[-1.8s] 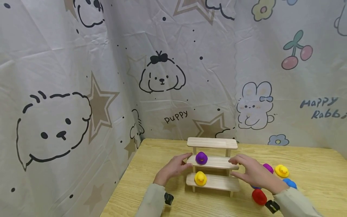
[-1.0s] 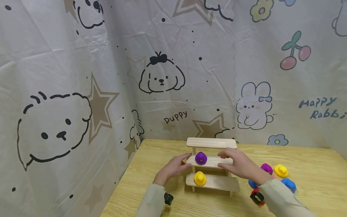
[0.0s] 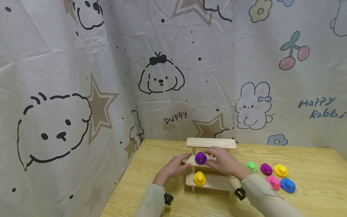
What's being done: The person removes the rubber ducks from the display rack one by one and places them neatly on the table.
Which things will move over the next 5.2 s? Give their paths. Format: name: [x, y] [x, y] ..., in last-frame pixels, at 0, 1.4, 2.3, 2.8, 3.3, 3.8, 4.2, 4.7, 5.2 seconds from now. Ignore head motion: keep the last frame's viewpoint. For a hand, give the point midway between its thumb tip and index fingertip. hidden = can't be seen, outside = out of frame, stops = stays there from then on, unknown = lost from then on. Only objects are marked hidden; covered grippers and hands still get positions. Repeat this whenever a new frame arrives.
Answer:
purple rubber duck: [201, 159] [202, 160] [225, 162] [239, 165] [255, 168] [269, 178] [274, 186] [276, 194] [275, 195]
right hand: [202, 157] [199, 158] [221, 162] [235, 165] [251, 168] [264, 177] [268, 185] [270, 194] [270, 196]

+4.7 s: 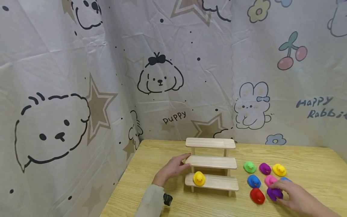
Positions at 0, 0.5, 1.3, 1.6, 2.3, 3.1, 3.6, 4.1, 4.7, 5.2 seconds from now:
right hand: [268, 193] [268, 195] [268, 196] [269, 195] [256, 188] [229, 180] [214, 177] [203, 176] [197, 176] [195, 177]

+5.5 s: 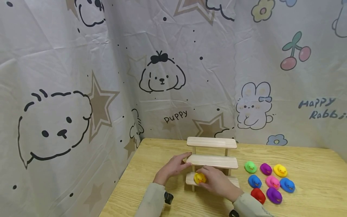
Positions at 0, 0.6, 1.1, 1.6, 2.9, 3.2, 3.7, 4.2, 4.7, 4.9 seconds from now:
yellow rubber duck: [200, 178] [202, 180] [210, 180] [221, 181] [251, 179] [260, 178] [272, 180] [282, 185] [290, 193] [292, 196]
right hand: [196, 177] [199, 179] [207, 179] [218, 179] [247, 179] [256, 178] [268, 180] [277, 184] [284, 191] [286, 195]

